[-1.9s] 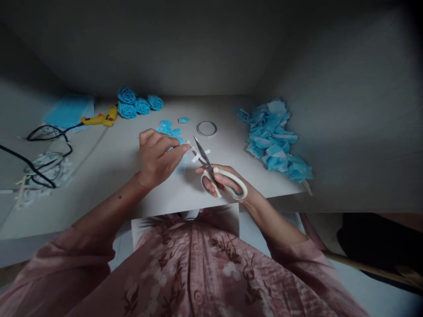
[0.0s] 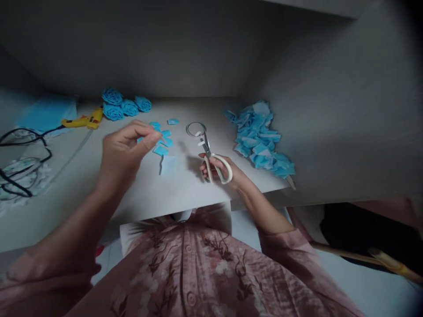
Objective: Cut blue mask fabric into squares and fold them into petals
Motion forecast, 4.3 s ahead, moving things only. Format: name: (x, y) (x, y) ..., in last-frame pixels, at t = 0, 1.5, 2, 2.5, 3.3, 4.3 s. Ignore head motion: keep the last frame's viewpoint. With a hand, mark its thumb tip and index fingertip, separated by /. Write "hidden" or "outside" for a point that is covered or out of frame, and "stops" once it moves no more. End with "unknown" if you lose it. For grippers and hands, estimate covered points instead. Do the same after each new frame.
white-handled scissors: (208, 152) (179, 155) (177, 158) (179, 155) (187, 150) (200, 142)
small white tape strip: hidden (168, 143) (166, 147) (169, 144) (178, 137) hidden
left hand: (158, 132)/(155, 137) (166, 150)/(170, 153) (169, 152)/(176, 155) (173, 152)/(178, 152) (150, 152)/(151, 132) (189, 158)/(188, 154)
right hand: (205, 158)/(198, 158) (186, 160)/(187, 165) (184, 164)/(187, 170) (187, 161)/(188, 169) (196, 158)/(190, 162) (216, 146)/(218, 155)

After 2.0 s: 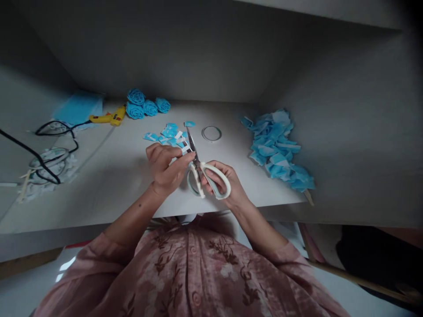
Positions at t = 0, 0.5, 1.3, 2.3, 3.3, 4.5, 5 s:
white-handled scissors: (197, 162) (199, 160) (206, 155) (216, 147) stops
blue mask fabric square: (183, 168) (183, 168) (183, 168) (183, 168) (183, 168) (177, 150) (172, 136)
small white tape strip: (186, 150) (189, 147) (198, 141) hidden hidden hidden hidden
left hand: (189, 156)/(195, 159) (191, 156)/(196, 156) (173, 155)/(175, 135) (204, 162)/(202, 158) (150, 173)/(152, 182) (183, 161)/(185, 160) (164, 131)/(175, 128)
right hand: (203, 169)/(203, 175) (208, 167)/(205, 174) (214, 164)/(207, 166) (231, 152)/(231, 161) (218, 176)/(215, 176) (187, 156)/(186, 158) (189, 139)/(187, 130)

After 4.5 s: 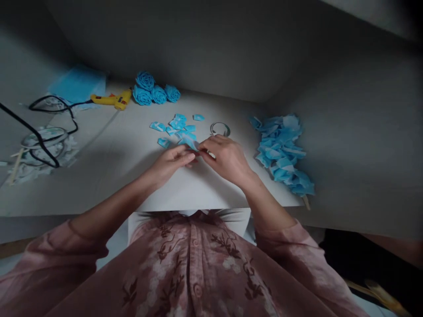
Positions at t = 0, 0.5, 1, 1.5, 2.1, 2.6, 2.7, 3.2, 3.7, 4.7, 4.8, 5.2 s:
blue mask fabric square: (189, 144) (184, 128) (189, 133) (189, 135) (188, 132) (192, 135) (192, 135) (194, 135) (191, 134) (193, 139) (192, 138) (190, 136)
left hand: (196, 156)/(196, 155) (177, 122)/(188, 120) (186, 149)/(182, 143) (190, 143)/(185, 143) (188, 137)/(188, 124) (192, 141)/(190, 122) (191, 141)/(188, 122) (187, 133)/(193, 135) (187, 134)/(187, 138) (188, 138)/(191, 138) (190, 143)/(190, 142) (195, 144)/(194, 144)
right hand: (200, 151)/(197, 153) (203, 134)/(200, 123) (197, 144)/(196, 140) (198, 143)/(196, 143) (202, 138)/(201, 145) (195, 141)/(204, 153) (195, 142)/(203, 153) (195, 144)/(202, 154) (193, 148)/(200, 146) (193, 149)/(189, 151) (192, 149)/(188, 152) (194, 146)/(192, 146)

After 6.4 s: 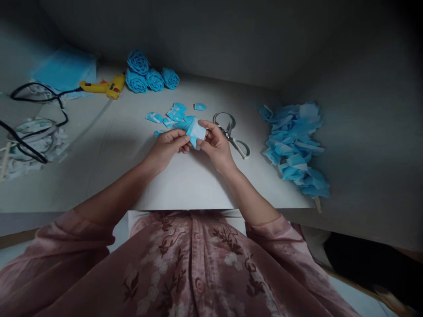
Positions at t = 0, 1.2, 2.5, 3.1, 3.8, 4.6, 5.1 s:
blue mask fabric square: (196, 133) (199, 144) (193, 148) (194, 143) (195, 142) (194, 143) (197, 141)
left hand: (193, 138)/(188, 142) (197, 144)/(191, 150) (197, 137)/(189, 145) (191, 136)/(187, 143) (193, 135)/(187, 144) (189, 124)/(185, 142) (195, 135)/(188, 144)
right hand: (195, 139)/(198, 123) (194, 140)/(194, 131) (198, 141)/(193, 142) (209, 126)/(200, 122) (193, 139)/(197, 147) (190, 142)/(196, 147) (193, 140)/(200, 146)

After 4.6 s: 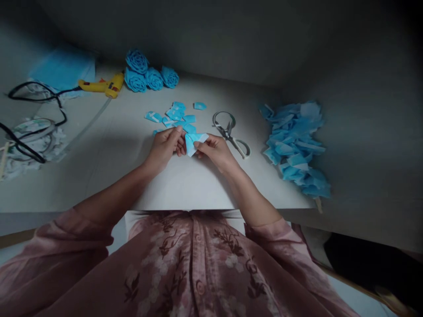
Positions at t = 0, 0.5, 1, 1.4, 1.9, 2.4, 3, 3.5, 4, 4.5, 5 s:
blue mask fabric square: (194, 143) (196, 140) (191, 136) (190, 136) (191, 128) (193, 132) (196, 142) (194, 146) stops
left hand: (188, 124)/(185, 141) (194, 134)/(188, 143) (192, 137)/(185, 140) (190, 135)/(184, 139) (193, 134)/(187, 140) (195, 139)/(187, 143) (197, 149)/(187, 152) stops
right hand: (189, 142)/(195, 147) (192, 140)/(199, 145) (200, 133)/(197, 128) (194, 142)/(187, 144) (192, 137)/(194, 139) (193, 138)/(195, 120) (193, 141)/(197, 141) (195, 137)/(196, 142) (204, 139)/(189, 138) (206, 139)/(189, 139) (194, 143)/(192, 140)

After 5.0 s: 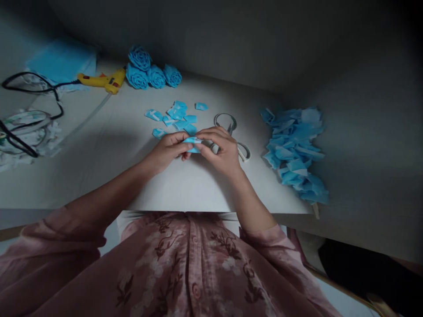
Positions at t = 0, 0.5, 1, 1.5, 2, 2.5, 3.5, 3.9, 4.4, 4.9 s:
small white tape strip: hidden hidden hidden hidden hidden hidden hidden hidden (233, 131) (197, 140)
right hand: (195, 143)/(192, 141) (198, 143)/(190, 143) (199, 143)/(190, 144) (209, 134)/(199, 118) (199, 135)/(194, 128) (197, 141)/(194, 128) (234, 136)/(228, 133) (232, 137)/(226, 137) (236, 130)/(232, 133) (204, 143)/(197, 145)

